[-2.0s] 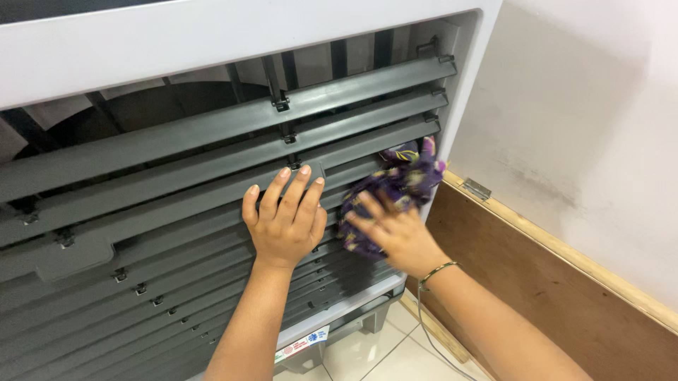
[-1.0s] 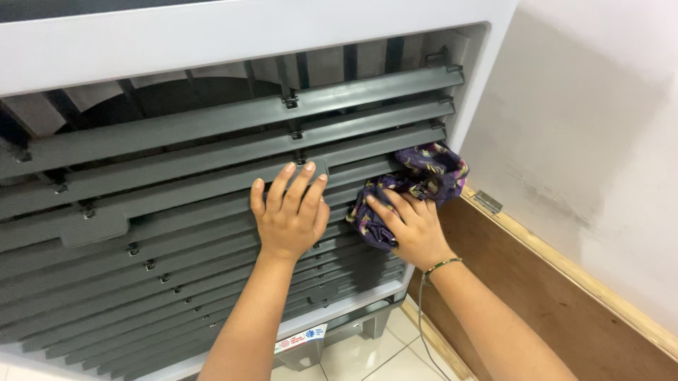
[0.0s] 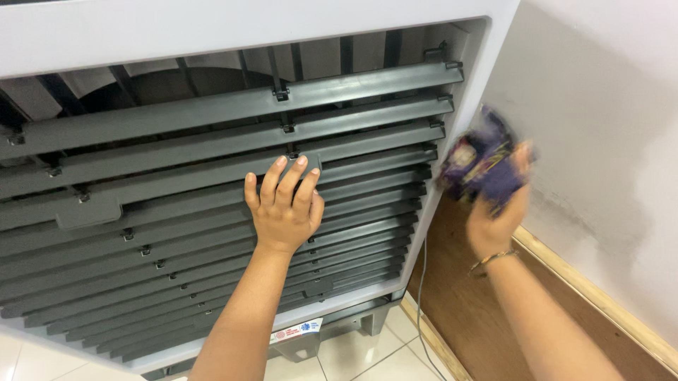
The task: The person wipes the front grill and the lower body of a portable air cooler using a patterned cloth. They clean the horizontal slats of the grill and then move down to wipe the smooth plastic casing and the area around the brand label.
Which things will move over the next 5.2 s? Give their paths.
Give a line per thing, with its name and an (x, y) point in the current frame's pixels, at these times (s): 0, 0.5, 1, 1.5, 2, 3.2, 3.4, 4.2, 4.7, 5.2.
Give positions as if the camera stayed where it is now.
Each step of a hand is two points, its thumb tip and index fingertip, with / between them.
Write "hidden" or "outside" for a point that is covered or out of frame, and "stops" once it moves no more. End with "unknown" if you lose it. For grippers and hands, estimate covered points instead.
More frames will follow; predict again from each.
purple patterned cloth: (482, 164) (463, 151) (443, 196) (375, 208) (347, 209) (233, 244) (276, 240) (219, 259) (191, 244) (177, 252)
left hand: (309, 184)/(316, 171) (309, 186)/(312, 171) (310, 190)/(312, 174) (307, 189)/(309, 173) (354, 262)/(373, 231) (248, 266)/(234, 256) (288, 261)/(288, 243) (216, 280)/(220, 257) (176, 259)/(200, 237) (202, 266)/(202, 246)
right hand: (488, 183)/(516, 150) (441, 189)/(452, 146) (417, 220)/(461, 193) (340, 230)/(366, 193) (413, 226)/(367, 197) (342, 213)/(341, 199) (338, 214)/(332, 206) (336, 235)/(332, 229) (306, 264)/(320, 229) (301, 265)/(324, 226)

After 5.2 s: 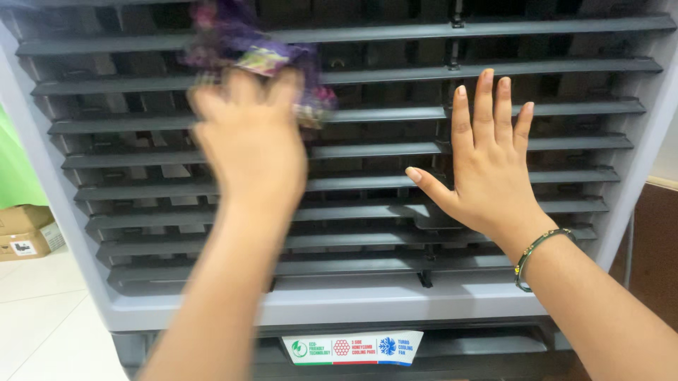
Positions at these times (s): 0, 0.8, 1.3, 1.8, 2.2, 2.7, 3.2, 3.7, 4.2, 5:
purple patterned cloth: (254, 66) (110, 94) (285, 87) (475, 94) (516, 86) (599, 95) (462, 121) (348, 113) (295, 129) (230, 138)
left hand: (278, 114)/(287, 74) (157, 144)/(145, 82) (303, 133)/(308, 75) (485, 120)/(503, 71) (515, 124)/(543, 79) (606, 120)/(606, 108) (444, 152)/(467, 128) (346, 146)/(357, 117) (298, 173)/(306, 142) (250, 178)/(244, 145)
right hand: (412, 171)/(464, 89) (424, 184)/(461, 107) (431, 203)/(456, 128) (485, 206)/(506, 147) (605, 172)/(676, 116) (614, 176)/(633, 144) (617, 174)/(653, 126) (556, 170)/(588, 115) (491, 144)/(483, 107) (479, 119)/(484, 105)

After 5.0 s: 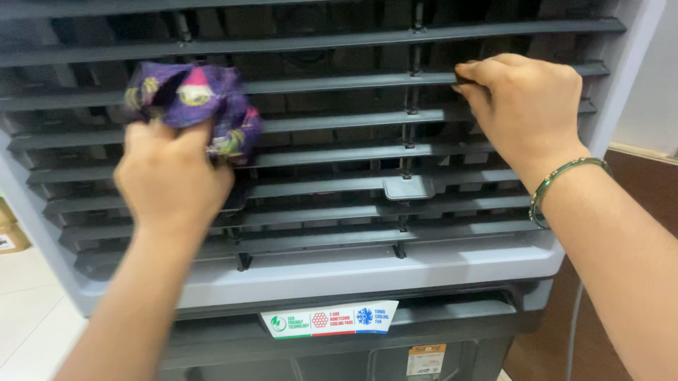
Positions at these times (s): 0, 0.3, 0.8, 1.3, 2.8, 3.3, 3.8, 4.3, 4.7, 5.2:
purple patterned cloth: (194, 108) (75, 109) (168, 105) (131, 109) (286, 105) (401, 96) (447, 142) (565, 126) (484, 81) (577, 82)
left hand: (219, 151)/(210, 116) (111, 151)/(89, 114) (199, 157)/(188, 92) (165, 151)/(151, 96) (294, 157)/(303, 90) (433, 171)/(444, 109) (375, 141)/(385, 127) (343, 162)/(322, 111) stops
right hand: (457, 83)/(463, 68) (457, 84)/(462, 73) (467, 85)/(466, 70) (467, 86)/(465, 72) (462, 96)/(465, 78) (420, 193)/(466, 69) (411, 173)/(387, 112) (558, 140)/(564, 105) (441, 89)/(449, 44) (540, 103)/(572, 62)

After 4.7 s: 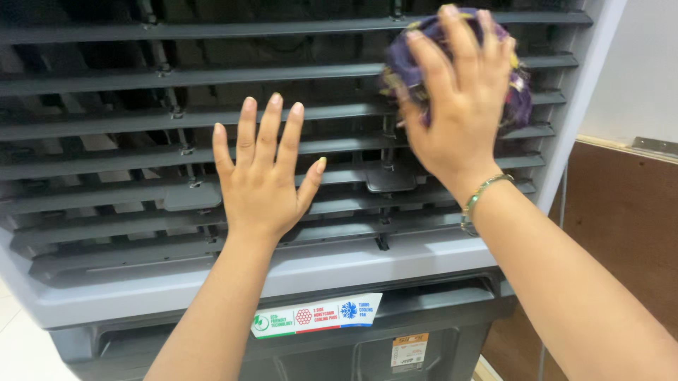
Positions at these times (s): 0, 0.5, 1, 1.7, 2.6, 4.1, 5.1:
purple patterned cloth: (458, 74) (544, 76) (459, 100) (574, 92) (423, 113) (346, 131) (117, 135)
left hand: (321, 160)/(298, 108) (316, 158)/(295, 109) (314, 160)/(295, 112) (307, 162)/(292, 114) (307, 180)/(284, 122) (386, 176)/(394, 113) (156, 160)/(142, 101)
right hand: (416, 83)/(423, 37) (510, 96)/(539, 56) (433, 131)/(425, 78) (553, 112)/(603, 68) (365, 144)/(405, 80) (419, 118)/(412, 103) (411, 101)/(415, 91)

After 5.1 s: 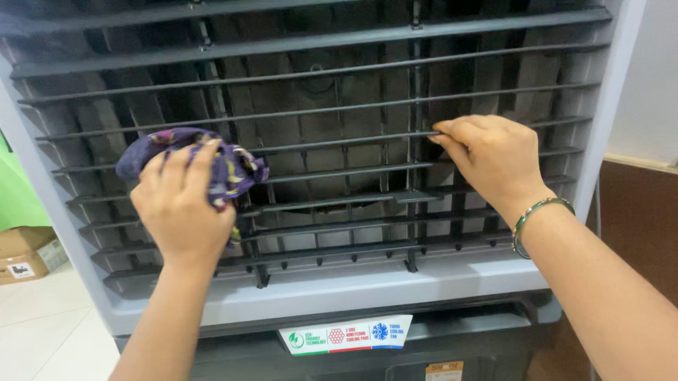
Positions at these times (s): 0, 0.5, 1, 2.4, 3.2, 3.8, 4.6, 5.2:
purple patterned cloth: (193, 171) (116, 179) (183, 179) (149, 186) (92, 198) (188, 197) (161, 217) (238, 217)
left hand: (219, 191)/(214, 144) (143, 188)/(145, 160) (200, 195)/(207, 158) (177, 183)/(172, 158) (128, 197)/(111, 156) (224, 223)/(222, 162) (199, 215)/(196, 202) (266, 217)/(260, 188)
right hand: (437, 137)/(440, 128) (437, 137)/(441, 129) (439, 140)/(443, 128) (441, 138)/(444, 127) (439, 140)/(442, 128) (439, 143)/(443, 131) (440, 143)/(444, 136) (452, 193)/(446, 172)

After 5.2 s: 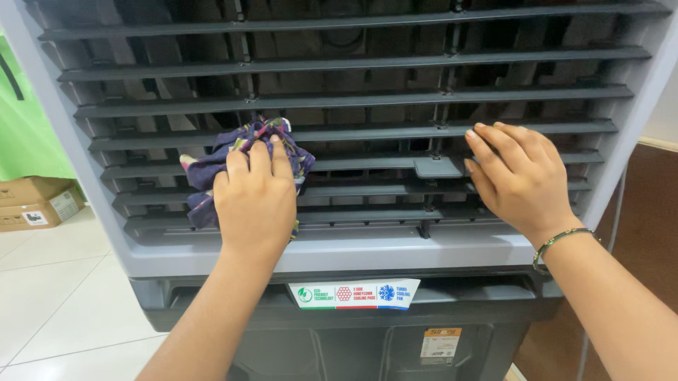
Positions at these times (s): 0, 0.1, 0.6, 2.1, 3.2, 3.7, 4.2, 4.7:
purple patterned cloth: (249, 167) (261, 168) (367, 152) (340, 164) (426, 161) (579, 116) (497, 127) (575, 137)
left hand: (277, 169)/(272, 138) (291, 167)/(286, 137) (397, 158)/(390, 128) (359, 185)/(363, 140) (441, 179)/(451, 140) (490, 176)/(480, 125) (425, 189)/(410, 138) (427, 186)/(411, 138)
right hand: (474, 154)/(471, 131) (479, 142)/(483, 128) (492, 135)/(490, 122) (492, 140)/(492, 128) (480, 171)/(505, 114) (557, 146)/(575, 112) (439, 173)/(461, 130) (533, 170)/(544, 142)

